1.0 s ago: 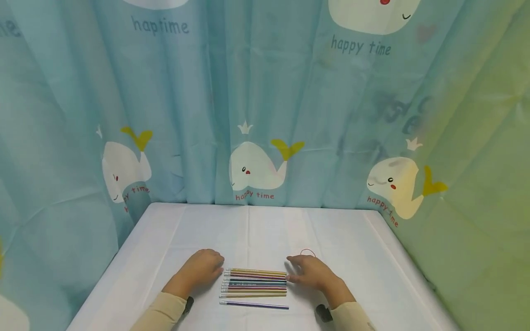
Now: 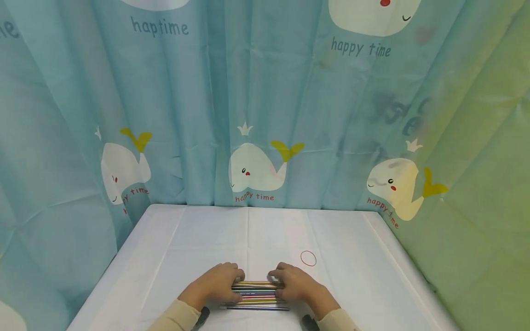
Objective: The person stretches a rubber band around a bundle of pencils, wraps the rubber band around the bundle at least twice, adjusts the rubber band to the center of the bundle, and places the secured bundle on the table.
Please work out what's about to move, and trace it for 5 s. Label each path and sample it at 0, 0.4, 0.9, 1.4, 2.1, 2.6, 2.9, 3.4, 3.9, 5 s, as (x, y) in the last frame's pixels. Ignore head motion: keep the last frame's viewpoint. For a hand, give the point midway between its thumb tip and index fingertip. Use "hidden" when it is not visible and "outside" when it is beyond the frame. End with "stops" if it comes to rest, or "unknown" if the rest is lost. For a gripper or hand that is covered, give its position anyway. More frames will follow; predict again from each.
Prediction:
bundle of colored pencils: (256, 293) (255, 298) (255, 302) (254, 305) (255, 305) (255, 308) (255, 306) (255, 282) (258, 274) (254, 266)
left hand: (242, 293) (238, 293) (241, 307) (240, 308) (239, 310) (238, 312) (240, 310) (245, 284) (244, 270) (243, 264)
right hand: (272, 287) (270, 290) (265, 302) (268, 307) (269, 309) (270, 314) (269, 313) (266, 286) (270, 274) (282, 249)

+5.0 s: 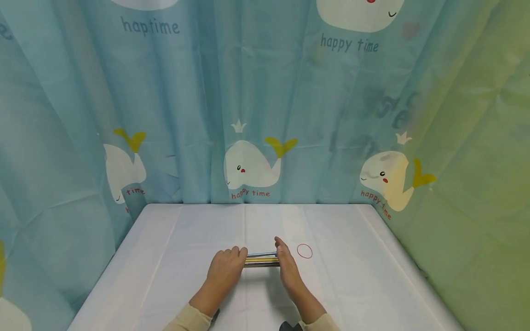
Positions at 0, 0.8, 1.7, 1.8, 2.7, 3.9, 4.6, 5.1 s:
bundle of colored pencils: (251, 260) (241, 251) (240, 249) (239, 250) (244, 251) (253, 250) (248, 242) (249, 243)
red rubber band: (305, 251) hidden (303, 253) (307, 250) (292, 250) (269, 251) (261, 250) (259, 253)
left hand: (240, 259) (227, 251) (225, 247) (225, 248) (230, 250) (238, 248) (233, 240) (234, 243)
right hand: (278, 243) (294, 254) (306, 247) (309, 244) (292, 240) (270, 240) (250, 273) (255, 264)

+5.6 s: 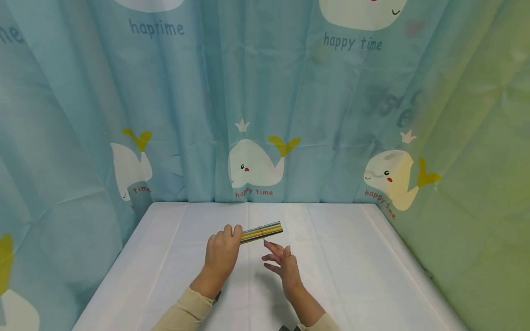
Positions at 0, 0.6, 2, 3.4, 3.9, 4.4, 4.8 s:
bundle of colored pencils: (251, 234) (254, 243) (256, 240) (259, 244) (262, 255) (259, 249) (258, 248)
red rubber band: (264, 241) (267, 244) (267, 248) (275, 246) (278, 259) (274, 253) (273, 251)
left hand: (235, 236) (241, 239) (243, 240) (242, 236) (250, 246) (245, 243) (244, 244)
right hand: (274, 243) (281, 237) (266, 259) (280, 238) (275, 255) (285, 245) (275, 258)

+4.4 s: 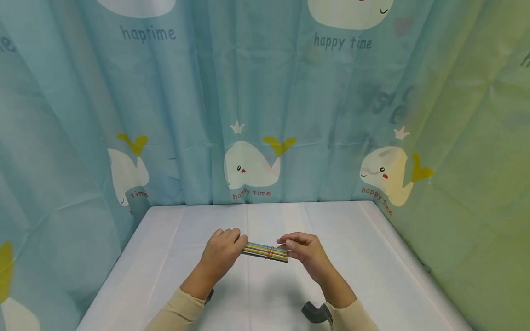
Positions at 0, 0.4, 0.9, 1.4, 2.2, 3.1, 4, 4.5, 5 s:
bundle of colored pencils: (256, 249) (255, 248) (256, 243) (262, 240) (264, 243) (267, 247) (265, 251) stops
red rubber band: (271, 253) (270, 250) (272, 243) (277, 239) (277, 243) (275, 248) (268, 251) stops
left hand: (242, 244) (241, 245) (236, 240) (244, 239) (244, 243) (253, 245) (254, 250) (251, 247) (249, 249)
right hand: (282, 244) (272, 257) (275, 247) (278, 240) (279, 244) (273, 247) (266, 252) (275, 247) (269, 251)

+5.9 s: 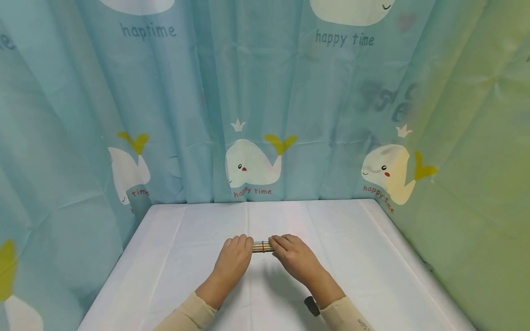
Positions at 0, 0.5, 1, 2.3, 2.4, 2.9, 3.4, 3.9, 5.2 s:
bundle of colored pencils: (261, 246) (261, 250) (259, 257) stops
red rubber band: (263, 246) (263, 250) (262, 257) stops
left hand: (247, 248) (249, 251) (248, 263) (240, 259) (239, 258) (235, 238) (229, 236) stops
right hand: (272, 246) (271, 249) (272, 260) (275, 258) (276, 257) (287, 237) (287, 233) (277, 236) (281, 231)

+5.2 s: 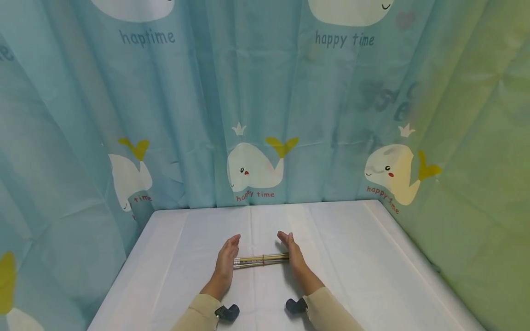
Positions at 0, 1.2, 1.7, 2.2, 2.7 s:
left hand: (235, 239) (240, 242) (232, 252) (230, 256) (234, 242)
right hand: (285, 234) (288, 238) (292, 247) (303, 254) (293, 243)

